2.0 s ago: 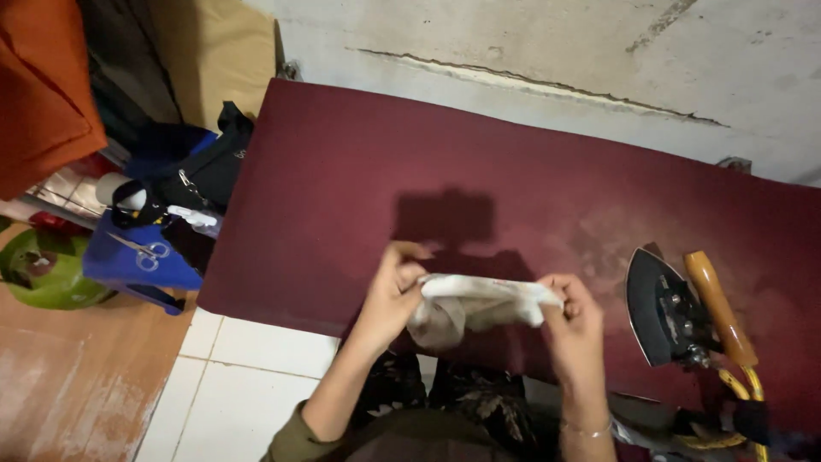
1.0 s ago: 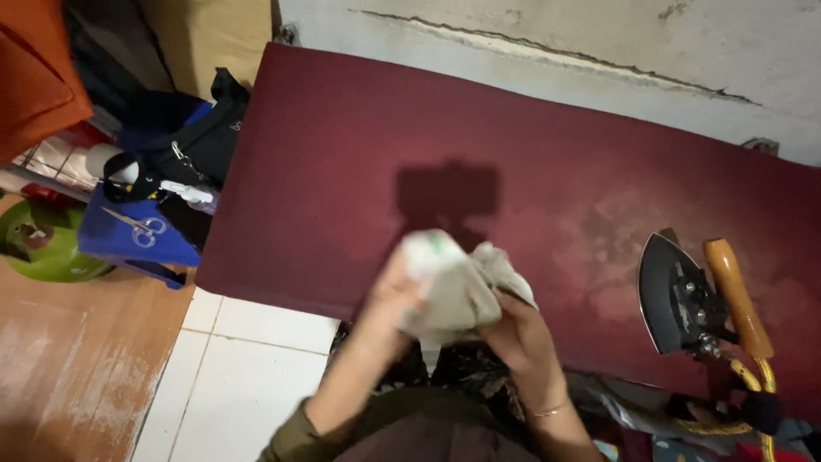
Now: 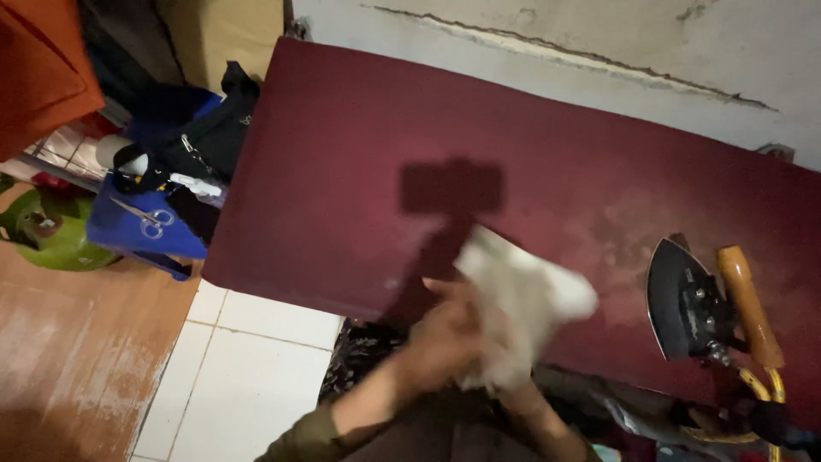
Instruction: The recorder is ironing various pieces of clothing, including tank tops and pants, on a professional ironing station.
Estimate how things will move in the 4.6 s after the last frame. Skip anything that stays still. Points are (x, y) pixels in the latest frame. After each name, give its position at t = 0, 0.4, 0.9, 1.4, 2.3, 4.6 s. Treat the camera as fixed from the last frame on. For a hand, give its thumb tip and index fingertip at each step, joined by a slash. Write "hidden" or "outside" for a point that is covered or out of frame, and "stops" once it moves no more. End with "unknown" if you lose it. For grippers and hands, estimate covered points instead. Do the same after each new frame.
small white printed shorts: (516, 303) (425, 268) (457, 229) (500, 316) (523, 219) (479, 243)
black iron with wooden handle: (704, 303) (704, 303) (704, 303) (704, 303) (704, 303) (539, 256)
left hand: (492, 346)/(506, 316) (373, 259)/(364, 223) (453, 292)/(472, 264) (415, 265)/(407, 255) (451, 151)/(452, 127) outside/(450, 461)
right hand: (495, 328)/(455, 282) (572, 299)/(554, 272) (447, 322)/(447, 299) (616, 281)/(604, 271) (630, 211)/(644, 199) (572, 252)/(562, 219)

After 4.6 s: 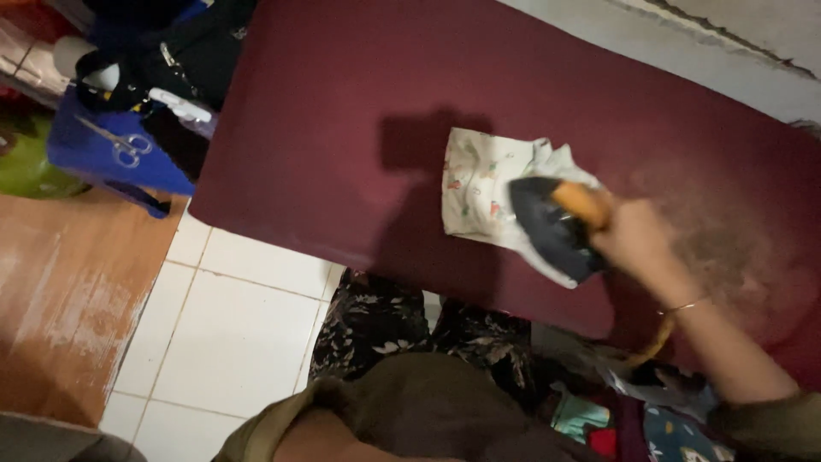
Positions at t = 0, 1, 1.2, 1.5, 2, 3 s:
small white printed shorts: (503, 199) (503, 199) (503, 199) (503, 199) (529, 226) outside
black iron with wooden handle: (559, 228) (530, 224) (623, 215) (670, 228) (710, 236) (710, 236)
left hand: outside (259, 397)/(347, 367) (323, 357)/(373, 342) (413, 295)/(414, 281) (434, 254)/(440, 242) outside
right hand: (594, 226)/(587, 189) (559, 219)/(563, 181) (657, 215)/(668, 195) (713, 225)/(728, 202) (598, 313)/(607, 289) outside

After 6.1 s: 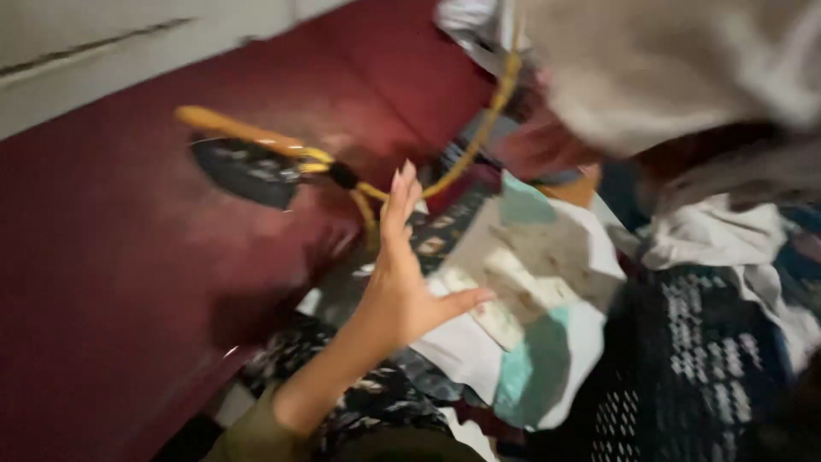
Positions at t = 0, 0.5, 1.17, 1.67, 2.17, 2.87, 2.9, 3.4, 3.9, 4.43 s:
black iron with wooden handle: (250, 164) (250, 164) (250, 164) (250, 164) (250, 164) (258, 155) (255, 150) (109, 199) stops
grey airplane-print pants: hidden hidden outside hidden hidden (188, 271) (188, 270) (200, 290) (180, 319) (163, 297)
left hand: (486, 298)/(398, 182) outside outside unknown

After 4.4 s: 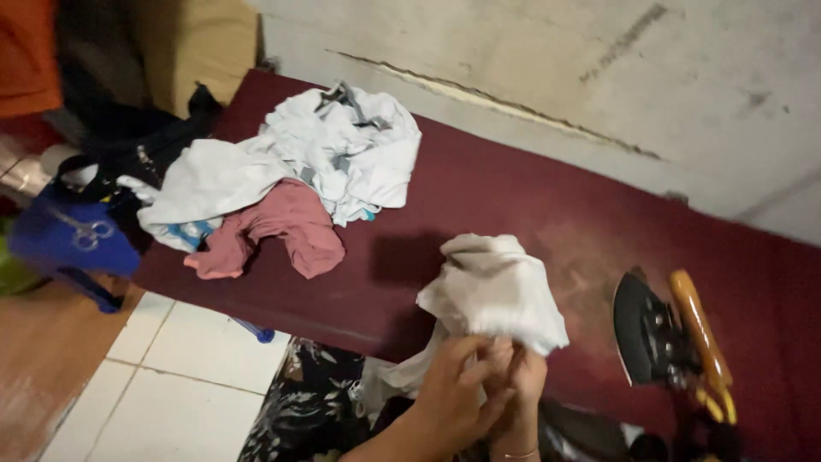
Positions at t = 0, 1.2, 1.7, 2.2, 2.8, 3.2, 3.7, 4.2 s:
grey airplane-print pants: (490, 302) (494, 357) (435, 360) (381, 286) (578, 257) (533, 295) (508, 348) (452, 322)
left hand: (503, 387)/(498, 368) (484, 410)/(499, 401) (396, 286)/(393, 282) (341, 236)/(357, 214) outside/(580, 448) (528, 433)/(553, 411) (491, 452)/(515, 442) (233, 156)/(261, 154)

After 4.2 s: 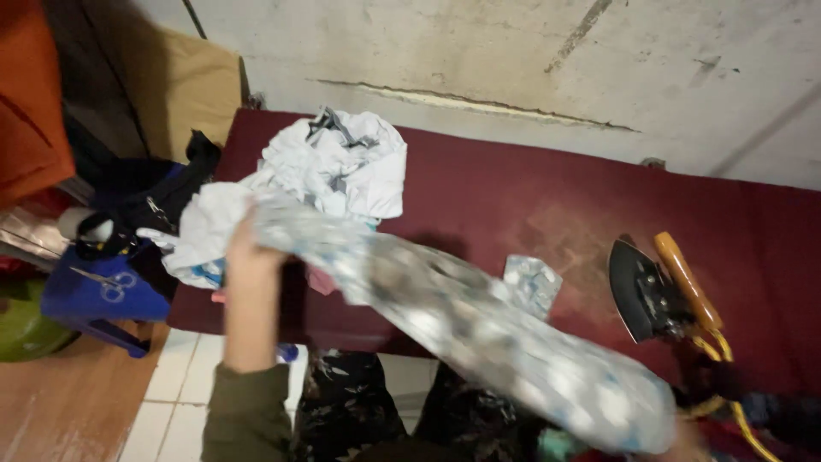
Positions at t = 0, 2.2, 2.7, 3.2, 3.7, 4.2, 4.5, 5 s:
grey airplane-print pants: (468, 321) (610, 150) (606, 143) (601, 134) (562, 122) (462, 136) (523, 110) (591, 64)
left hand: (250, 205)/(274, 199) outside unknown
right hand: (761, 374)/(723, 356) outside unknown

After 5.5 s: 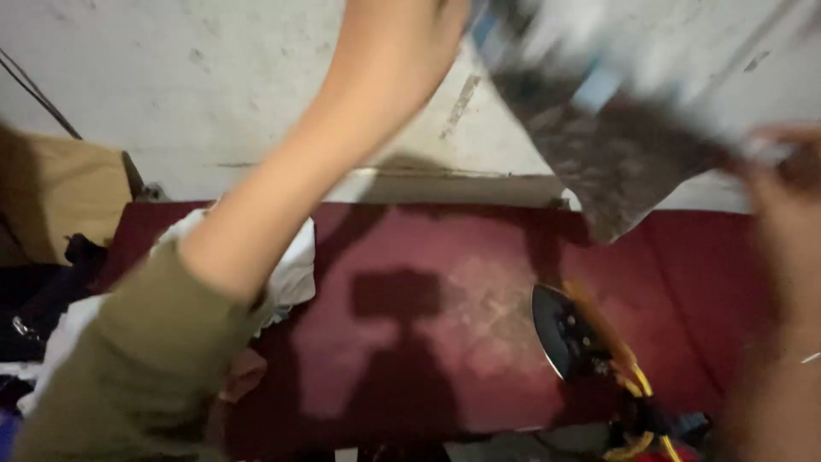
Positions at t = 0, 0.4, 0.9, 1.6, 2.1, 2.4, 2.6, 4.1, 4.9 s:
black iron with wooden handle: (577, 334) (577, 334) (577, 334) (577, 334) (574, 336) (596, 321) (596, 323) (602, 343) (602, 343)
bundle of white and pink clothes: (263, 289) (263, 289) (207, 326) (199, 306) stops
grey airplane-print pants: (609, 115) (441, 338) (437, 344) (428, 351) (391, 364) (387, 368) (387, 371) (388, 382) (391, 377)
right hand: (737, 160)/(745, 140) (484, 405)/(480, 391) (460, 434)/(454, 416) (459, 437)/(452, 417) (587, 337)/(600, 298) (623, 322)/(634, 286) (599, 299)/(611, 281) (527, 270)/(531, 271) (541, 269)/(544, 263)

